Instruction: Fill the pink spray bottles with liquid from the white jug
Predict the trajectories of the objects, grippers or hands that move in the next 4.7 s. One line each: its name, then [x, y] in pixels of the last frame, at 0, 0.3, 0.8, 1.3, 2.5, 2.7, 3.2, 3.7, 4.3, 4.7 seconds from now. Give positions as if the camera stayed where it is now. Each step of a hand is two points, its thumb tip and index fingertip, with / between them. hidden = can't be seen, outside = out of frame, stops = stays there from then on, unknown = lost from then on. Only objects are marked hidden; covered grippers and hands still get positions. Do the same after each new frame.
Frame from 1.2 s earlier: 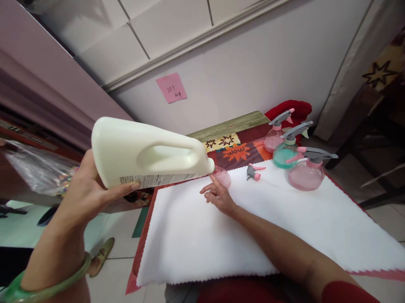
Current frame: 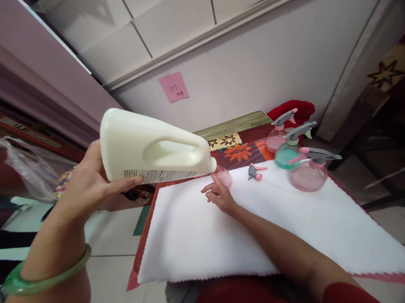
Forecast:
white jug with green spout: [153, 150] [154, 147] [155, 147] [160, 160] [194, 190] [186, 200] [190, 192] [181, 189] [179, 187] [182, 186]
left hand: [144, 177]/[122, 139] [145, 175]/[123, 136] [145, 175]/[121, 133] [145, 188]/[120, 151] [189, 227]/[184, 211] [186, 224]/[169, 211] [189, 210]/[170, 192] [185, 210]/[162, 200] [185, 207]/[162, 197] [185, 208]/[165, 199]
right hand: [206, 194]/[209, 171] [206, 194]/[209, 170] [207, 194]/[209, 171] [209, 194]/[212, 172] [189, 213]/[203, 184] [186, 213]/[199, 186] [199, 217]/[205, 194] unknown

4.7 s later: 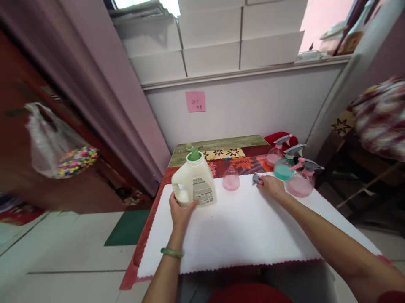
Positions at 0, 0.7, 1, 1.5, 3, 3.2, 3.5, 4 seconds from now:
white jug with green spout: [196, 181] [194, 184] [195, 183] [194, 182] [178, 179] [166, 183] [169, 184] [172, 183]
grey and pink spray head: [257, 179] [262, 70] [212, 70] [222, 97] [230, 160] stops
left hand: [196, 201]/[177, 191] [196, 203]/[176, 193] [196, 202]/[176, 192] [196, 201]/[177, 191] [167, 181]/[164, 182] [165, 187]/[158, 190] [170, 192]/[158, 191] [235, 195]/[220, 180]
right hand: [261, 185]/[260, 185] [251, 82]/[243, 84] [212, 71]/[201, 85] [214, 115]/[219, 115] [228, 169]/[228, 166] stops

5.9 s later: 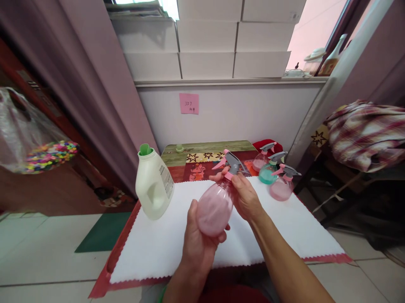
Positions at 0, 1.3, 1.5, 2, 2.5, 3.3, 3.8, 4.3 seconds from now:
pink spray bottle: [215, 209] [221, 208] [219, 211] [213, 203] [216, 202] [222, 209] [216, 203] [219, 192]
grey and pink spray head: [232, 163] [243, 167] [244, 166] [243, 168] [235, 163] [242, 180] [222, 173] [222, 167]
left hand: [197, 201]/[211, 200] [231, 221]/[207, 210] [236, 227]/[199, 206] [197, 200]/[209, 194] [229, 217]/[201, 191] [217, 215]/[217, 198] [203, 209]/[212, 198] unknown
right hand: [233, 175]/[224, 173] [243, 177]/[236, 175] [243, 179]/[235, 176] [239, 181]/[232, 176] [235, 178]/[228, 173] [223, 183]/[226, 191] [208, 220]/[218, 188] [212, 204]/[223, 180]

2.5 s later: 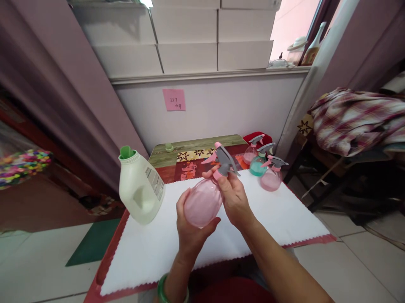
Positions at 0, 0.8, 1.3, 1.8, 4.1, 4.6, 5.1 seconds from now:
pink spray bottle: [203, 202] [210, 207] [204, 201] [209, 189] [237, 160] stops
grey and pink spray head: [223, 160] [229, 174] [209, 170] [210, 163] [240, 144] stops
left hand: [218, 216]/[188, 192] [205, 215]/[207, 197] [192, 210]/[203, 197] unknown
right hand: [219, 176]/[212, 172] [208, 183]/[212, 189] [198, 220]/[207, 186] [203, 203]/[213, 178] [218, 178]/[203, 170] [212, 160]/[214, 132] [214, 175]/[215, 161]

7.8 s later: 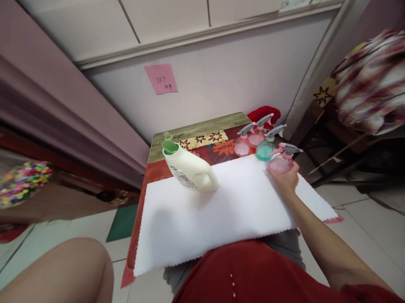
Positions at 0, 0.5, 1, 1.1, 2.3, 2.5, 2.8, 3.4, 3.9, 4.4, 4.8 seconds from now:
pink spray bottle: [280, 166] [280, 171] [281, 174] [281, 172] [235, 204] [225, 231] [224, 240] [213, 207] [214, 202] [212, 198] [217, 194]
grey and pink spray head: [288, 151] [292, 158] [293, 160] [293, 159] [232, 171] [208, 193] [201, 200] [190, 180] [177, 184] [108, 169] [77, 170]
right hand: [268, 168]/[291, 161] [268, 175]/[291, 165] [268, 177]/[290, 169] [268, 177]/[290, 169] [247, 221]/[230, 184] [248, 240]/[210, 212] [250, 244]/[210, 223] [214, 223]/[208, 185] [211, 213]/[214, 177] [212, 209]/[216, 177] [217, 205]/[222, 175]

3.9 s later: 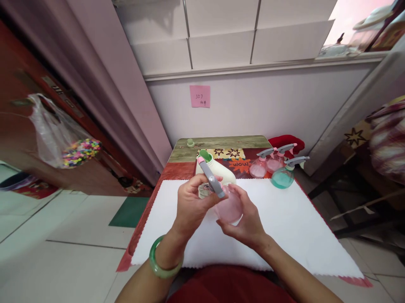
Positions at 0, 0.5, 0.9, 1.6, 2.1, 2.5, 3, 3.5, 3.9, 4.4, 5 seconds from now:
pink spray bottle: [229, 206] [227, 204] [231, 203] [231, 162] [227, 160] [225, 157] [224, 157] [223, 156] [222, 155] [220, 154] [212, 151]
grey and pink spray head: [211, 178] [173, 154] [152, 150] [179, 193] [185, 191] stops
left hand: [228, 192]/[219, 182] [186, 166]/[182, 159] [160, 160]/[159, 155] [179, 198]/[180, 194] [185, 196]/[187, 195] [185, 196]/[186, 196] [186, 197]/[186, 194] [186, 196]/[186, 196] [186, 196]/[185, 196] [186, 197]/[185, 195] [187, 197]/[188, 193]
right hand: [220, 219]/[230, 186] [221, 217]/[232, 187] [226, 214]/[237, 187] [231, 174]/[233, 148] [230, 170]/[227, 145] [229, 167]/[224, 143] [228, 168]/[221, 142] [228, 165]/[221, 144] [228, 164]/[218, 144] [225, 161]/[214, 144] [215, 148]/[205, 144]

